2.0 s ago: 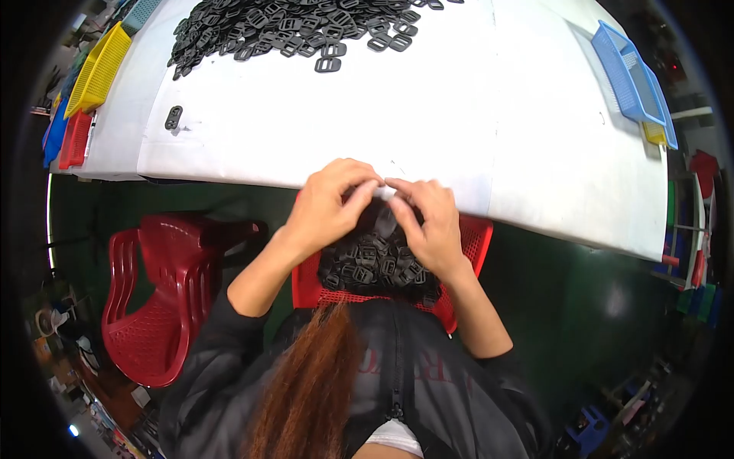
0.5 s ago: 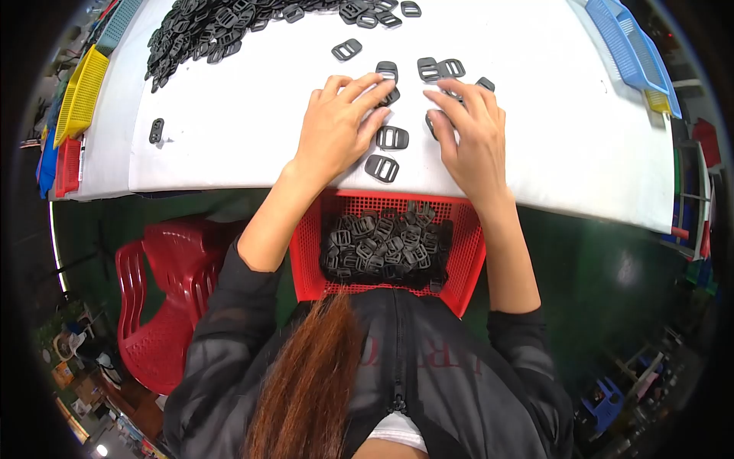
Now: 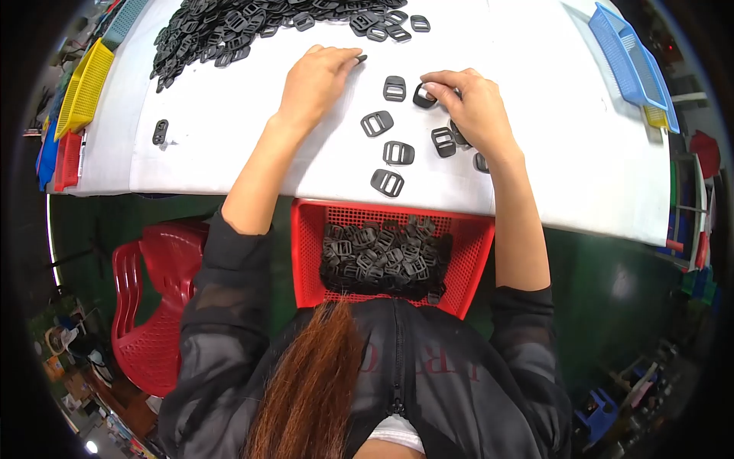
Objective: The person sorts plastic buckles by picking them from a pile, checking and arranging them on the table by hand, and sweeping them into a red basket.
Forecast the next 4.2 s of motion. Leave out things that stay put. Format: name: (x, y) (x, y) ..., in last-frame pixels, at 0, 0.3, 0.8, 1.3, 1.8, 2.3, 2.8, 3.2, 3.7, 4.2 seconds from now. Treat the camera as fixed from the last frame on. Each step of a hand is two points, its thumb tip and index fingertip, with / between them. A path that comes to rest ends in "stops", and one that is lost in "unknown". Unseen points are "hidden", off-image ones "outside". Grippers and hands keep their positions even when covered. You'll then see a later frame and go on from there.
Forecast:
black plastic buckle: (360, 59) (348, 84) (348, 84) (348, 84) (348, 84) (348, 84) hidden hidden hidden hidden
black plastic buckle: hidden (460, 104) (458, 100) (449, 89) (449, 89) (449, 89) hidden hidden hidden hidden
black plastic buckle: (443, 141) (443, 141) (443, 141) (431, 162) (424, 157) (424, 157) (424, 157) hidden hidden hidden
left hand: (355, 68)/(357, 56) (333, 68)/(339, 60) (342, 78)/(350, 64) (436, 149)/(441, 135) (400, 123)/(410, 103) (311, 116)/(318, 100) (407, 90)/(401, 58) (373, 159)/(390, 147) (380, 33)/(369, 7) (390, 46)/(370, 12)
right hand: (434, 87)/(429, 78) (490, 85)/(471, 75) (456, 104)/(455, 86) (476, 135)/(484, 112) (485, 117)/(489, 101) (490, 158)/(496, 146) (415, 85)/(426, 58) (429, 194)/(419, 172) outside outside

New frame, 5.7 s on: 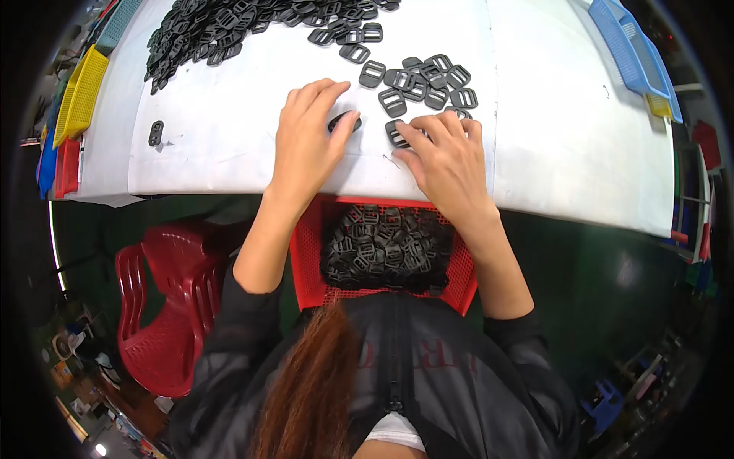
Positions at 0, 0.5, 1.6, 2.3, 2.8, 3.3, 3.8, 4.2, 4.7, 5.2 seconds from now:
black plastic buckle: (399, 133) (404, 148) (404, 148) (404, 148) (404, 148) hidden hidden hidden hidden hidden
black plastic buckle: (372, 73) (358, 85) (337, 82) (337, 82) hidden hidden hidden hidden hidden hidden
black plastic buckle: hidden hidden hidden hidden hidden hidden hidden hidden (398, 131) (391, 147)
black plastic buckle: hidden hidden hidden hidden hidden hidden hidden hidden (466, 112) (437, 158)
left hand: (351, 114)/(346, 85) (354, 106)/(357, 88) (414, 108)/(416, 87) (383, 103)/(416, 88) (371, 91)/(364, 60) (363, 206)/(375, 179) (324, 11)/outside (403, 98)/(407, 57) (396, 144)/(399, 129) (413, 102)/(417, 85)
right hand: (399, 151)/(404, 129) (415, 88)/(398, 78) (478, 95)/(453, 77) (508, 125)/(478, 101) (421, 79)/(430, 46) (410, 204)/(401, 172) outside (438, 76)/(432, 57) (455, 118)/(458, 102) (435, 114)/(445, 91)

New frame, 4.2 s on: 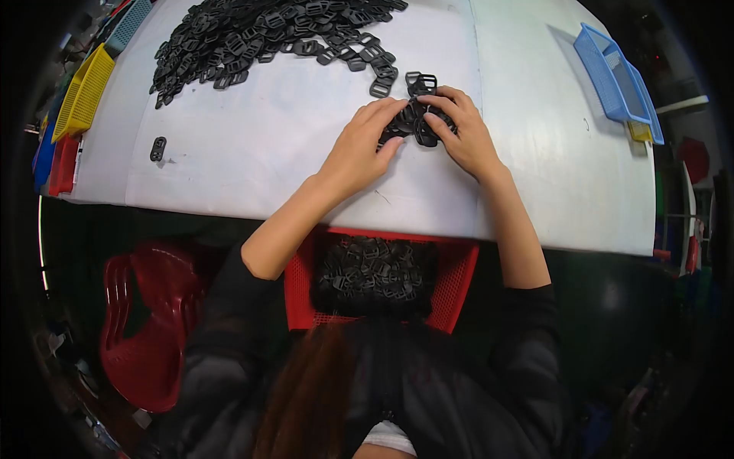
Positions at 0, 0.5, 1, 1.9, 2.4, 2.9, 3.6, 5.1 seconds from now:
black plastic buckle: hidden (389, 169) (383, 184) (383, 184) (383, 184) (383, 184) (383, 184) hidden
black plastic buckle: hidden (452, 157) (426, 198) (426, 198) (426, 198) (426, 198) (426, 198) hidden
left hand: (396, 139)/(402, 101) (388, 181)/(391, 168) (405, 142)/(409, 127) (384, 124)/(386, 114) (355, 156)/(355, 142) (349, 112)/(355, 98) (329, 130)/(337, 115) (423, 249)/(436, 246)
right hand: (428, 118)/(424, 100) (442, 157)/(445, 143) (424, 153)/(434, 133) (436, 125)/(422, 115) (424, 131)/(420, 113) (442, 146)/(434, 134) (445, 159)/(420, 132) (461, 190)/(473, 173)

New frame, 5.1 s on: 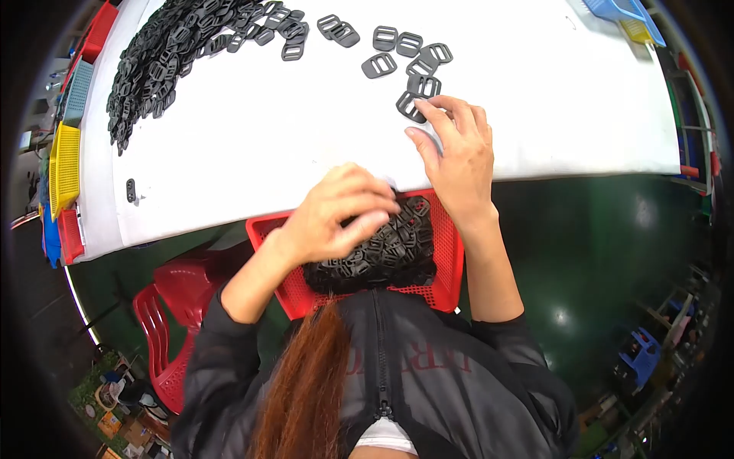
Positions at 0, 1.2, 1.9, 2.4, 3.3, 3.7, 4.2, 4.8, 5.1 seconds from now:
black plastic buckle: (412, 107) (372, 156) (372, 156) (372, 156) (366, 176) hidden hidden hidden hidden
black plastic buckle: hidden (348, 134) (348, 134) (348, 134) (312, 161) hidden hidden hidden hidden
black plastic buckle: hidden (393, 75) (354, 97) (354, 97) hidden hidden hidden hidden hidden
black plastic buckle: (436, 54) (427, 60) (408, 77) (408, 77) hidden hidden hidden hidden hidden
black plastic buckle: (384, 38) (384, 38) (351, 33) (321, 80) hidden hidden hidden hidden hidden
black plastic buckle: (408, 44) (408, 44) (373, 34) (369, 62) hidden hidden hidden hidden hidden
black plastic buckle: hidden hidden hidden hidden hidden hidden (277, 144) (277, 144) (292, 158)
black plastic buckle: hidden hidden hidden hidden hidden hidden (351, 135) (380, 138) (383, 138)
black plastic buckle: hidden hidden hidden hidden hidden hidden (267, 118) (268, 121) (254, 146)
left hand: (377, 214)/(392, 207) (389, 72)/(394, 58) (344, 39)/(343, 28) (300, 91)/(307, 77) (247, 88)/(254, 77) (292, 12)/(279, 1) (260, 108)/(264, 85) (263, 139)/(260, 112) (260, 157)/(252, 130)
right hand: (414, 130)/(422, 106) (462, 73)/(441, 54) (378, 43)/(380, 35) (341, 10)/(337, 7) (320, 169)/(302, 146) (327, 268)/(314, 254) (373, 120)/(369, 100) (356, 142)/(355, 121) (314, 162)/(310, 143)

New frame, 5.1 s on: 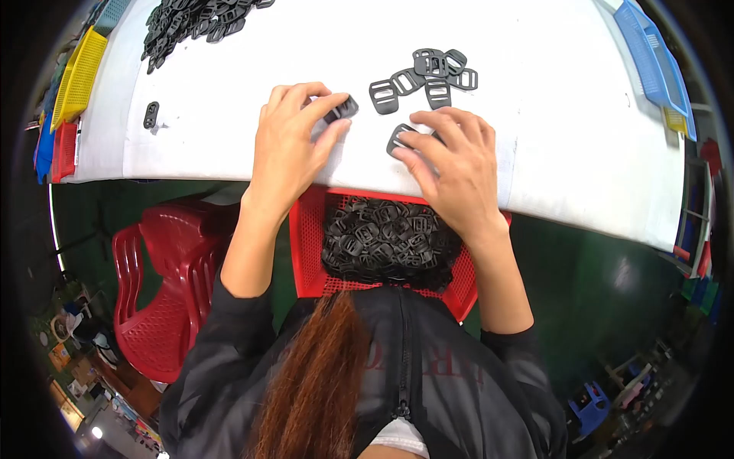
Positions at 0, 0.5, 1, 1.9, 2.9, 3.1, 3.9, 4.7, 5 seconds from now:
black plastic buckle: (437, 93) (438, 93) (454, 98) (460, 101) (460, 101) hidden hidden hidden hidden
black plastic buckle: (339, 109) hidden hidden (338, 114) (343, 124) hidden hidden hidden hidden
left hand: (342, 123)/(345, 92) (372, 86)/(376, 71) (429, 77)/(437, 55) (343, 133)/(340, 101) (346, 99)/(351, 68) (407, 86)/(411, 54) (231, 1)/(208, 6) (417, 64)/(420, 32) (375, 86)/(388, 68)
right hand: (405, 149)/(409, 129) (441, 101)/(444, 80) (463, 103)/(462, 98) (482, 108)/(486, 91) (468, 80)/(484, 47) (432, 72)/(427, 40) (453, 159)/(441, 131) (427, 94)/(441, 43) (473, 119)/(479, 85)

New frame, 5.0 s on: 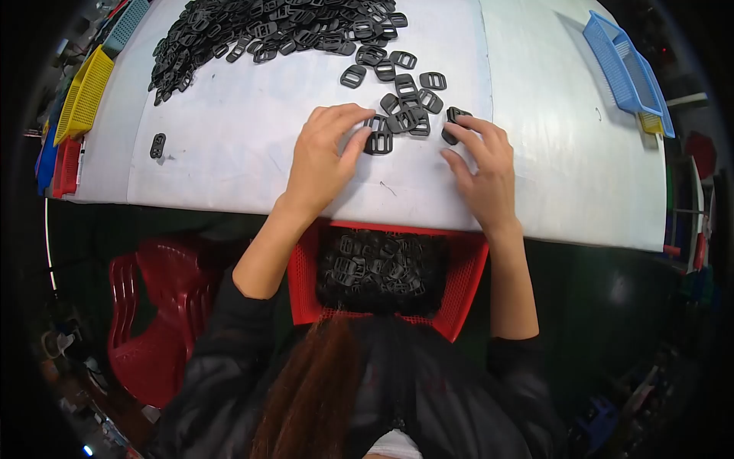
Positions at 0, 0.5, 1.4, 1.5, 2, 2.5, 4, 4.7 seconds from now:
black plastic buckle: hidden (403, 170) (427, 183) stops
black plastic buckle: hidden (381, 127) (369, 163) stops
black plastic buckle: hidden (452, 133) (451, 132) (452, 132) (468, 171) (468, 171) (468, 171) hidden
black plastic buckle: hidden (460, 115) (460, 115) (460, 115) (463, 116) (493, 124) (496, 133) (496, 133)
black plastic buckle: (432, 80) (432, 80) (432, 80) (432, 80) (432, 80) (432, 80) (414, 62) (431, 64)
left hand: (361, 130)/(371, 113) (371, 144)/(380, 123) (370, 117)/(395, 104) (362, 120)/(388, 107) (412, 109)/(429, 92) (411, 100)/(412, 80) (360, 76)/(385, 59) (380, 133)/(384, 112)
right hand: (446, 153)/(450, 122) (406, 186)/(410, 177) (451, 147)/(456, 134) (451, 144)/(457, 131) (460, 131)/(469, 115) (498, 119)/(498, 113) (436, 76)/(418, 61) (425, 122)/(403, 103)

